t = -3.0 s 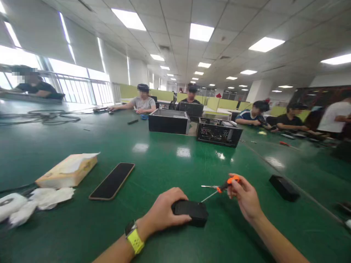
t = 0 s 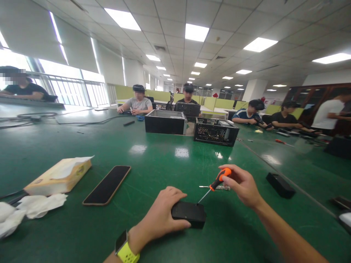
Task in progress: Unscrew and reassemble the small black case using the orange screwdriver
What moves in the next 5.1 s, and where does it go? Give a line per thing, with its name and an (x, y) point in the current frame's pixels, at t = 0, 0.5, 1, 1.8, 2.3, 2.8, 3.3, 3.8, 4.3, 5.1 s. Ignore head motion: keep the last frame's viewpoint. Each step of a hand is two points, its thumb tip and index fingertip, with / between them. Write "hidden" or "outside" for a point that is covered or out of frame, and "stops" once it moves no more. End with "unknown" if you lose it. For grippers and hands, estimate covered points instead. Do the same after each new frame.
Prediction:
orange and black screwdriver: (216, 183) (210, 183) (210, 182) (213, 182) (213, 184) (212, 181) (213, 187) (204, 190) stops
left hand: (191, 227)/(189, 197) (192, 220)/(189, 206) (192, 223)/(189, 207) unknown
right hand: (223, 178)/(219, 171) (210, 179)/(212, 178) (214, 179)/(208, 171) (212, 178)/(209, 170) (212, 178)/(210, 173) (213, 179)/(208, 170) (210, 181)/(208, 169) (206, 183)/(206, 180) (206, 184)/(206, 181) (206, 186)/(206, 181)

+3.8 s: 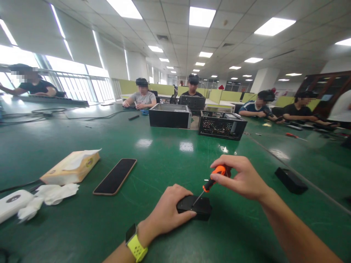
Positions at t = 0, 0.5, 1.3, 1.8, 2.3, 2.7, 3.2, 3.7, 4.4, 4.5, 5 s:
orange and black screwdriver: (210, 183) (210, 185) (209, 185) (208, 187) (207, 186) (209, 190) (208, 187) (208, 187) (213, 194) (210, 190) (209, 188)
right hand: (212, 176)/(212, 173) (212, 177)/(212, 174) (211, 179)/(212, 174) (214, 184)/(209, 176) (216, 186)/(207, 177) (214, 189)/(206, 177) (216, 187)/(206, 175) (217, 186)/(207, 175) (214, 189)/(210, 178) (216, 188)/(209, 176) (218, 187)/(207, 176)

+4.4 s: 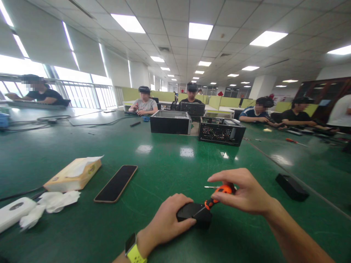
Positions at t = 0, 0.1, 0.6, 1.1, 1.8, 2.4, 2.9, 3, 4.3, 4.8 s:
orange and black screwdriver: (213, 201) (210, 196) (209, 195) (209, 195) (213, 201) (214, 202) (213, 200) (211, 197) (220, 183) (220, 183)
right hand: (214, 195)/(210, 184) (216, 194)/(208, 183) (217, 194)/(206, 182) (218, 195)/(205, 183) (214, 196)/(207, 181) (214, 195)/(209, 186) (214, 197)/(209, 186) (216, 195)/(206, 183) (221, 176)/(222, 176) (221, 178)/(222, 176)

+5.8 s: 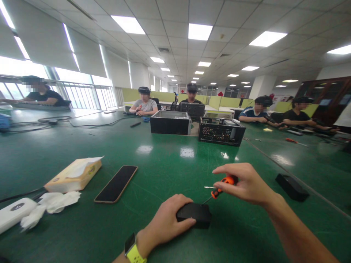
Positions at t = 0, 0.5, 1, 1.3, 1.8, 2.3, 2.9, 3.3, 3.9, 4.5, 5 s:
orange and black screwdriver: (219, 188) (218, 187) (215, 182) (215, 182) (215, 181) (217, 175) (218, 181) (215, 182) (215, 182) (217, 184) (214, 182)
right hand: (216, 185)/(214, 176) (217, 184)/(213, 174) (220, 182)/(212, 172) (220, 181)/(212, 170) (221, 180)/(213, 168) (221, 173)/(220, 167) (219, 175)/(218, 169) (216, 175)/(215, 170) (216, 176)/(215, 170) (216, 182)/(212, 172) (215, 181)/(210, 169)

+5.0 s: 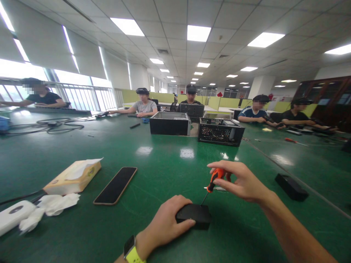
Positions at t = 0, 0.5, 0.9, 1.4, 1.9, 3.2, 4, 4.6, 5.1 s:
orange and black screwdriver: (213, 183) (218, 187) (215, 184) (222, 180) (228, 188) (234, 194) stops
small black case: (194, 216) (194, 216) (194, 215) (194, 215) (195, 216) (196, 215) (197, 215) (267, 175) (267, 177)
thin clear tester screwdriver: (220, 188) (220, 188) (220, 188) (220, 188) (220, 188) (230, 206) (219, 213) (273, 176) (300, 178)
left hand: (194, 223)/(195, 208) (194, 223)/(195, 208) (194, 222)/(194, 208) (194, 223)/(195, 208) (194, 223)/(195, 208) (195, 219)/(195, 208) (192, 222)/(197, 209) (191, 214)/(194, 202) (191, 218)/(193, 210)
right hand: (214, 181)/(209, 170) (213, 184)/(211, 174) (216, 185)/(211, 173) (221, 176)/(220, 174) (227, 194)/(226, 186) (237, 196)/(242, 201) (204, 227)/(200, 203) (264, 175)/(277, 182) (280, 174)/(300, 182)

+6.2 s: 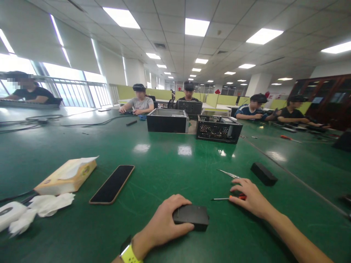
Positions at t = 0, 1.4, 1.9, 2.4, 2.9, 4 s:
orange and black screwdriver: (235, 197) (217, 175) (216, 176) (216, 177) (212, 181) (206, 194)
right hand: (230, 196)/(230, 192) (207, 177)/(212, 178) (207, 179)/(212, 181) (208, 179)/(212, 182) (202, 187)/(205, 188) (195, 204)/(204, 200)

